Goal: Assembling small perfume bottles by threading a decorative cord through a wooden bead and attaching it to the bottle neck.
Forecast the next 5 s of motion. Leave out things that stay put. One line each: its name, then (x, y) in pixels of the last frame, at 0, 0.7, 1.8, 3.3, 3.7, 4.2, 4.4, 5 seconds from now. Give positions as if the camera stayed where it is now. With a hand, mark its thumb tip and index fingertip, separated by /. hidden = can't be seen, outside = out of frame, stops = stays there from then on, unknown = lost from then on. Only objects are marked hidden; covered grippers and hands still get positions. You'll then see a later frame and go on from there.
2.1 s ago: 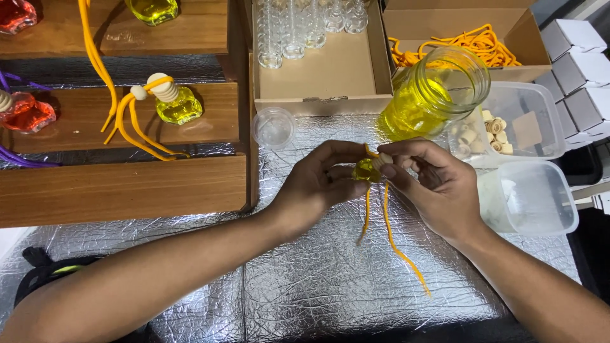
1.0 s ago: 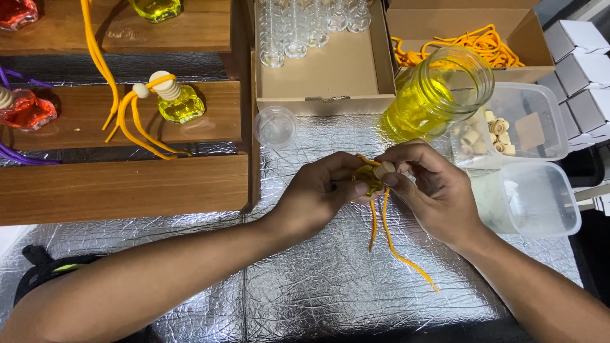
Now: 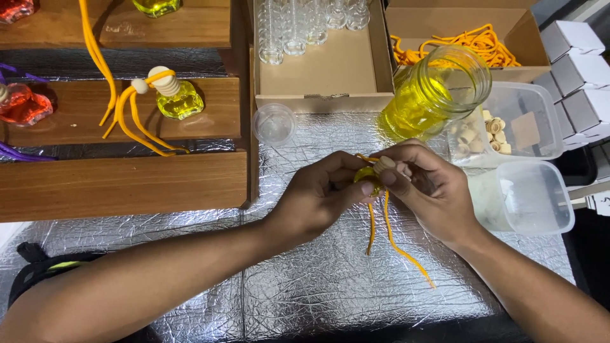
small yellow perfume bottle with wooden cap: (373, 175) (372, 179) (378, 181) (372, 176) (352, 177) (345, 182) (346, 175) (360, 171)
orange cord: (386, 217) (389, 219) (388, 215) (399, 216) (388, 207) (367, 204) stops
left hand: (377, 188)/(378, 168) (373, 193)/(368, 175) (377, 198)/(374, 177) (354, 175)/(377, 173) (374, 189)/(377, 171) (350, 192)/(363, 172) (353, 182)/(365, 168) (361, 176)/(376, 156)
right hand: (385, 173)/(378, 157) (379, 183)/(380, 171) (387, 180)/(381, 165) (379, 185)/(378, 163) (396, 177)/(382, 162) (363, 191)/(362, 180) (376, 182)/(374, 174) (378, 190)/(376, 204)

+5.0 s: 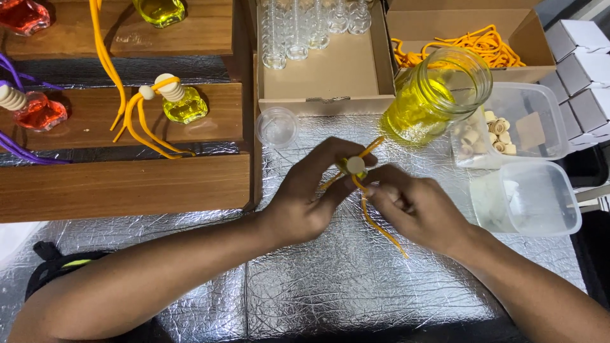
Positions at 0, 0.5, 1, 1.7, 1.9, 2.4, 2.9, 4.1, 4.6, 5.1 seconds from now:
small yellow perfume bottle with wooden cap: (354, 170) (353, 170) (345, 164) stops
orange cord: (364, 200) (356, 208) (349, 209) (370, 153) (368, 153) (359, 198) (358, 206) (367, 169) (369, 189) (368, 190)
left hand: (357, 175)/(372, 155) (349, 173)/(373, 152) (327, 174)/(366, 147) (355, 245)/(380, 263) (360, 191)/(383, 176) (358, 169)/(369, 165) (366, 183)/(374, 179) (363, 189)/(371, 185) (367, 197)/(368, 201) (369, 198)/(375, 202)
right hand: (377, 190)/(375, 204) (365, 197)/(358, 198) (380, 197)/(376, 193) (374, 192)/(372, 182) (387, 183)/(385, 168) (376, 191)/(371, 187) (366, 201)/(362, 198) (378, 194)/(381, 185) (390, 190)/(394, 193) (384, 193)/(383, 183)

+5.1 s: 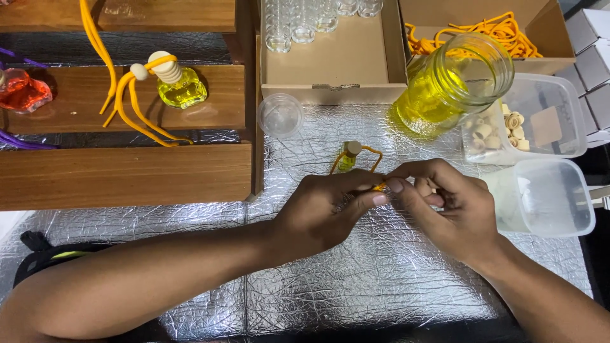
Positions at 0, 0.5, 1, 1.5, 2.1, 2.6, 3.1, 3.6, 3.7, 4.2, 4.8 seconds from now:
orange cord: (379, 186) (384, 182) (384, 182) (377, 165) (380, 164) (380, 171) (378, 170) (382, 177) (382, 177) (374, 162) (374, 162)
small wooden bead: hidden hidden hidden hidden (421, 164) (405, 167) (390, 170) (393, 175) (391, 175) (387, 182) (379, 183)
left hand: (382, 195)/(386, 198) (376, 189)/(391, 198) (378, 190)/(381, 206) (382, 195)/(392, 200) (376, 184)/(387, 190) (373, 182)/(386, 187) (372, 179)/(383, 185) (376, 189)/(385, 191) (377, 189)/(386, 193) (374, 191)/(381, 198) (374, 190)/(391, 173)
right hand: (396, 189)/(395, 178) (405, 180)/(397, 180) (395, 187)/(396, 183) (395, 187)/(398, 185) (423, 166)/(400, 147) (407, 167)/(392, 162) (396, 175)/(386, 162) (399, 185)/(398, 166) (396, 187)/(398, 170) (388, 194)/(391, 178) (393, 190)/(392, 176)

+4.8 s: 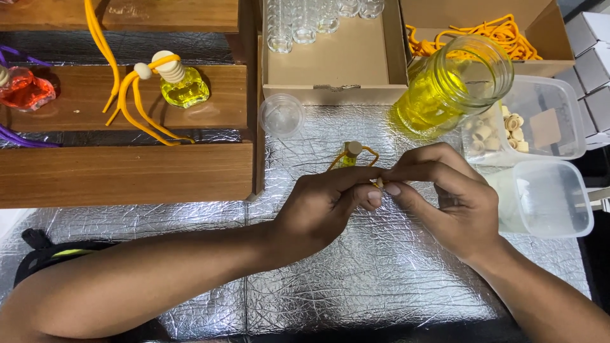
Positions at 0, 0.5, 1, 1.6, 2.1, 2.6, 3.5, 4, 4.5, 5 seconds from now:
small yellow perfume bottle with wooden cap: (351, 154) (351, 154) (351, 154) (351, 154) hidden hidden (360, 167) (364, 170) (364, 170) (366, 179)
orange cord: (374, 162) (390, 185) (417, 183) (405, 201) (390, 211) (393, 198) (403, 227) (409, 218) (426, 237) (430, 236)
small wooden bead: (378, 182) (386, 187) hidden hidden (378, 187) (375, 181) (371, 171) (381, 172) (385, 175) (384, 177)
left hand: (373, 189)/(390, 172) (383, 193)/(392, 187) (382, 197)/(398, 181) (379, 188)/(390, 179) (378, 188)/(384, 178) (371, 168)/(376, 161) (366, 170)/(376, 153) (362, 180)/(376, 151) (361, 176)/(374, 162) (377, 187)/(380, 173)
right hand: (392, 189)/(392, 175) (406, 183)/(404, 176) (457, 171)/(454, 169) (490, 175)/(464, 163) (389, 186)/(384, 200) (401, 194)/(392, 204) (377, 187)/(378, 197) (389, 178)/(383, 189) (390, 178)/(396, 197) (392, 181)/(387, 189)

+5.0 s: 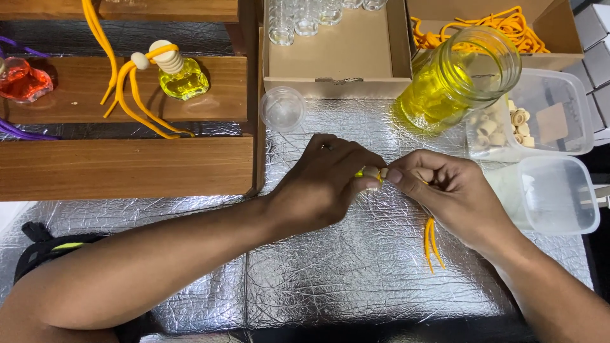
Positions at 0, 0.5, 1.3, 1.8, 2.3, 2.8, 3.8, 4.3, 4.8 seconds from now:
small yellow perfume bottle with wooden cap: (365, 172) (372, 175) (366, 159) (366, 161) (368, 162) (367, 165) (367, 164) (378, 162) (386, 160)
orange cord: (430, 232) (417, 179) (431, 234) (444, 246) (434, 243) (419, 243) (417, 241) (377, 207) (361, 194)
small wooden bead: (384, 172) (385, 172) (383, 164) (382, 165) (384, 167) (381, 167) (380, 166) (369, 164) (377, 148)
left hand: (377, 181)/(380, 168) (381, 183)/(368, 168) (349, 155)/(378, 140) (342, 171)/(379, 151) (341, 177)/(378, 157) (353, 173)/(379, 154) (376, 186)/(373, 159) (360, 164)/(385, 144) (371, 157)/(363, 142)
right hand: (392, 176)/(388, 184) (388, 182)/(387, 174) (391, 169)/(390, 178) (389, 170)/(381, 176) (395, 175)/(391, 184) (388, 174)/(387, 183) (388, 172)/(384, 183) (382, 181)/(386, 151) (383, 178)/(380, 151)

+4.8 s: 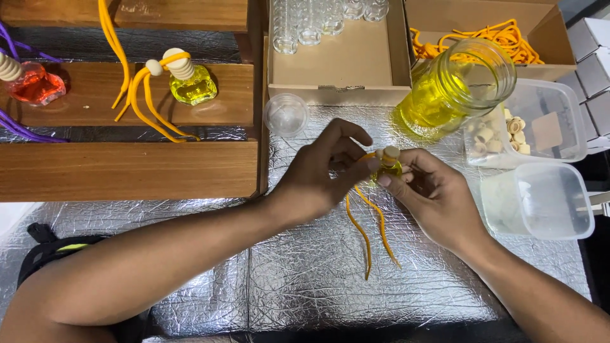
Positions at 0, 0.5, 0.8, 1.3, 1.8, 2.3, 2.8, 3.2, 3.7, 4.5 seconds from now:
small yellow perfume bottle with wooden cap: (388, 165) (393, 161) (396, 158) (386, 164) (383, 165) (379, 161) (381, 150) (376, 148) stops
orange cord: (363, 198) (345, 171) (362, 141) (350, 162) (348, 161) (350, 149) (329, 145) (330, 154) stops
small wooden bead: (379, 153) (385, 152) (390, 147) (378, 158) (375, 157) (373, 152) (377, 140) (369, 145) stops
left hand: (374, 162)/(366, 147) (373, 161)/(374, 155) (360, 149)/(366, 132) (371, 165)/(371, 160) (370, 161)/(371, 157) (363, 156)/(373, 146) (358, 184)/(372, 176) (364, 195)/(364, 189) (362, 197)/(363, 188) (359, 198)/(344, 202)
right hand: (384, 183)/(381, 157) (390, 177)/(396, 175) (392, 173)/(392, 151) (385, 179)/(383, 165) (385, 178)/(381, 160) (386, 177)/(381, 159) (394, 165)/(394, 141) (391, 157)/(389, 134) (395, 158)/(387, 137) (391, 162)/(385, 142)

